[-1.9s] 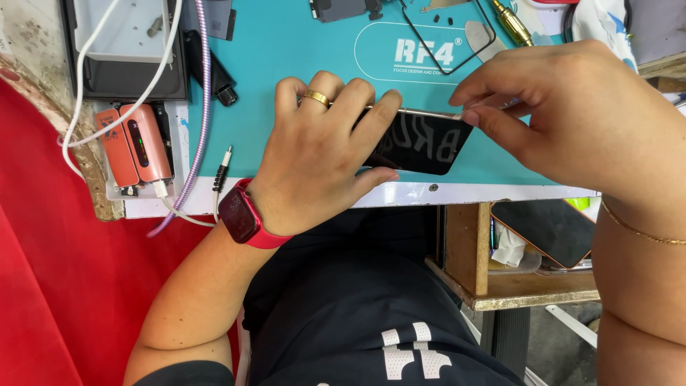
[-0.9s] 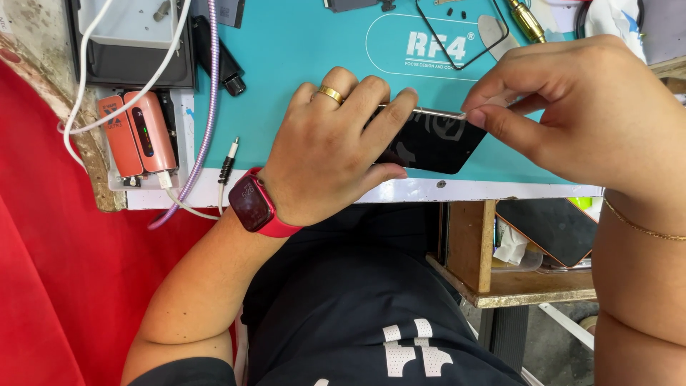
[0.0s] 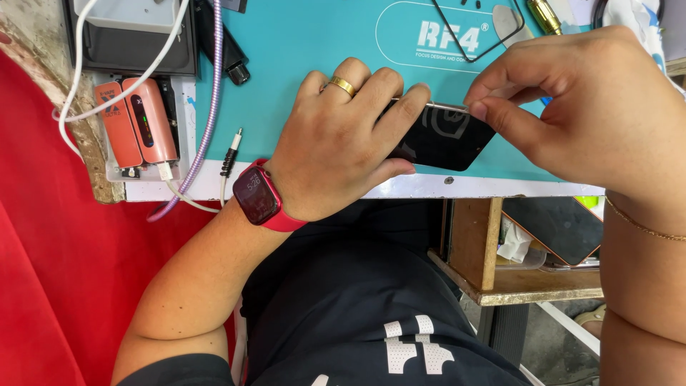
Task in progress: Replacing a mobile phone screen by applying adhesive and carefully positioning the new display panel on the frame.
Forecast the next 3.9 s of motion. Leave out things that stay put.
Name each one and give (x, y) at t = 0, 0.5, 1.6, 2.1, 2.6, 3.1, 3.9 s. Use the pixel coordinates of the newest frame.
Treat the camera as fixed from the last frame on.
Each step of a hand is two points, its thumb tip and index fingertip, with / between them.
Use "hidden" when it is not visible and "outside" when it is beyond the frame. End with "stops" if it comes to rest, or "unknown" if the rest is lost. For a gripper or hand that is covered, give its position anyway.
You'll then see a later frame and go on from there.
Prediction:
thin pinkish plastic pry card: (504, 94) (494, 95) (481, 92) (484, 90) (484, 91) (485, 89) (506, 95)
right hand: (482, 99)/(478, 111) (471, 96)/(470, 106) (456, 95)/(453, 102) (456, 93)/(457, 98) (459, 93)/(457, 95) (459, 88)/(458, 93) (481, 97)/(481, 112)

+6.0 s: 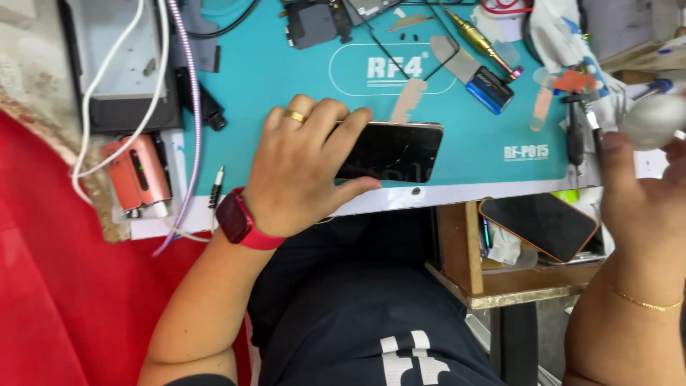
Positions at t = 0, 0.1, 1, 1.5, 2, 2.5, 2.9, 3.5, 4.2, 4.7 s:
foldable phone with black screen: (364, 150) (366, 149) (365, 148) (361, 147) (369, 150) (365, 150) (365, 146) (371, 149) (366, 130) (363, 126)
thin pinkish plastic pry card: (408, 101) (408, 100) (392, 100) (413, 94) (406, 109) (370, 119) (354, 120) (334, 124) (475, 62) (471, 134)
needle-tip squeeze bottle: (654, 118) (579, 119) (526, 106) outside hidden hidden hidden hidden hidden hidden
left hand: (383, 190)/(362, 118) (383, 190)/(363, 117) (384, 191)/(359, 117) (378, 190)/(362, 114) (383, 191)/(366, 118) (379, 188)/(362, 115) (381, 188)/(361, 116) (381, 187)/(358, 118) (367, 163)/(335, 98) (368, 152)/(320, 104)
right hand: (619, 134)/(661, 118) (567, 127)/(601, 93) (533, 105)/(514, 82) outside (541, 124)/(560, 66) (408, 120)/(407, 126) (407, 111)/(398, 123) (400, 112)/(398, 118) (520, 58)/(532, 45) (484, 118)/(481, 106)

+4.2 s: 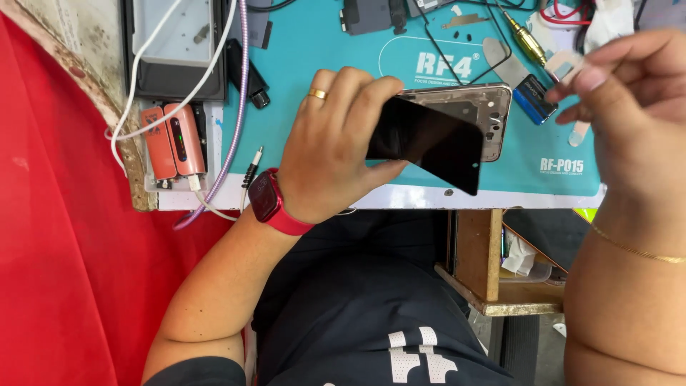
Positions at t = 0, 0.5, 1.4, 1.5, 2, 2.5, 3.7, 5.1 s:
foldable phone with black screen: (416, 127) (408, 122) (408, 117) (409, 119) (413, 123) (396, 84) (382, 142) (384, 141)
thin pinkish plastic pry card: (565, 69) (492, 139) stops
left hand: (407, 160)/(394, 91) (411, 149)/(377, 95) (406, 141)/(383, 95) (406, 136)/(383, 95) (407, 132)/(384, 97) (412, 133)/(359, 74) (404, 180)/(380, 185) (278, 332)/(286, 317)
right hand: (580, 71)/(594, 59) (532, 128)/(531, 116) (527, 111)/(534, 109) (518, 110)/(531, 108) (522, 113)/(518, 120) (533, 131)/(526, 153) (417, 212)/(452, 128) (584, 133)/(576, 140)

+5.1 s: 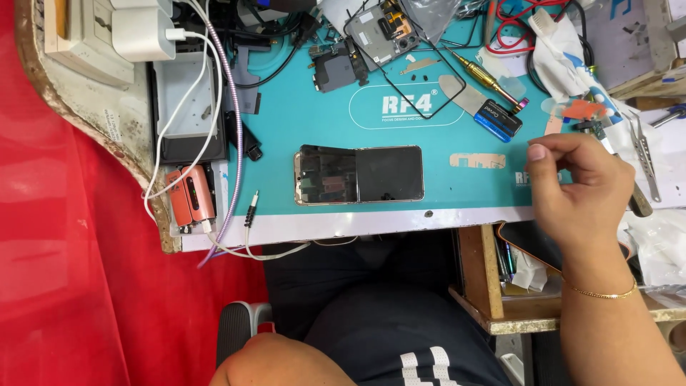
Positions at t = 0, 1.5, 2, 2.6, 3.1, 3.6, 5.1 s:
needle-tip squeeze bottle: hidden hidden (493, 151) (471, 147) (470, 146) (472, 148) (457, 220)
left hand: (277, 352)/(284, 338) (243, 216)/(249, 203) (364, 214)/(301, 140) (362, 205)/(303, 142) (362, 204)/(305, 140) (362, 204)/(305, 141) (361, 204)/(319, 154)

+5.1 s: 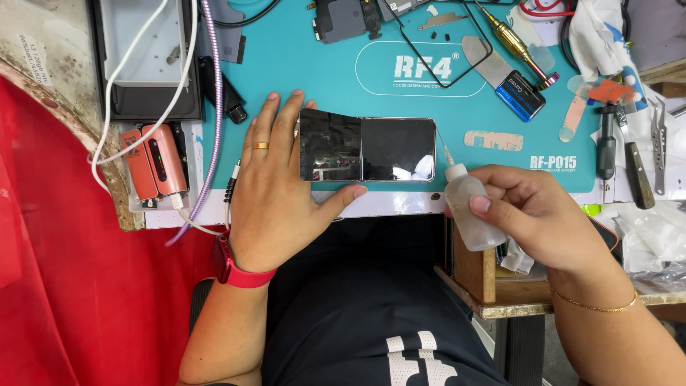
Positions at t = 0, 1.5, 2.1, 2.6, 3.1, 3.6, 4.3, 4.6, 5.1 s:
needle-tip squeeze bottle: (473, 209) (468, 237) (461, 234) (460, 237) (465, 238) (516, 142) (510, 133) stops
left hand: (366, 185)/(319, 121) (368, 186)/(312, 106) (368, 186)/(314, 106) (368, 186)/(314, 106) (367, 187)/(311, 107) (366, 183)/(313, 124) (368, 183)/(310, 112) stops
right hand: (472, 199)/(452, 194) (472, 235)/(449, 213) (465, 229)/(439, 209) (463, 231)/(437, 208) (472, 237)/(453, 204) (537, 138)/(506, 116) (518, 123)/(494, 115) stops

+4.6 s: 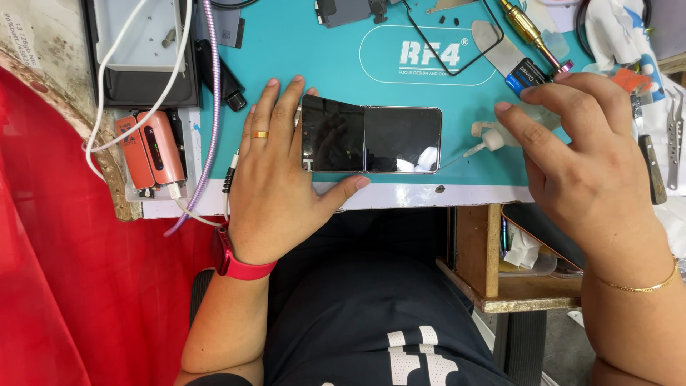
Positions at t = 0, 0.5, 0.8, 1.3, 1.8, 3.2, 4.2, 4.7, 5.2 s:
thin pinkish plastic pry card: (483, 129) (483, 129) (483, 129) (483, 129) (483, 129) (446, 268) (455, 206) (460, 180) (455, 192)
needle-tip squeeze bottle: (523, 124) (525, 123) (525, 123) (662, 115) outside outside outside outside hidden
left hand: (370, 176)/(313, 95) (371, 176)/(315, 96) (370, 176)/(316, 102) (372, 177)/(317, 96) (374, 177)/(311, 97) (464, 282)/(434, 305) (460, 273)/(452, 293) (414, 191)/(430, 97) (400, 127)/(424, 102)
right hand: (530, 114)/(504, 107) (530, 112)/(506, 105) (533, 110)/(504, 104) (620, 132)/(668, 93) outside (464, 258)/(461, 252) (478, 265)/(453, 258) (468, 172)/(466, 181) (468, 172)/(461, 187)

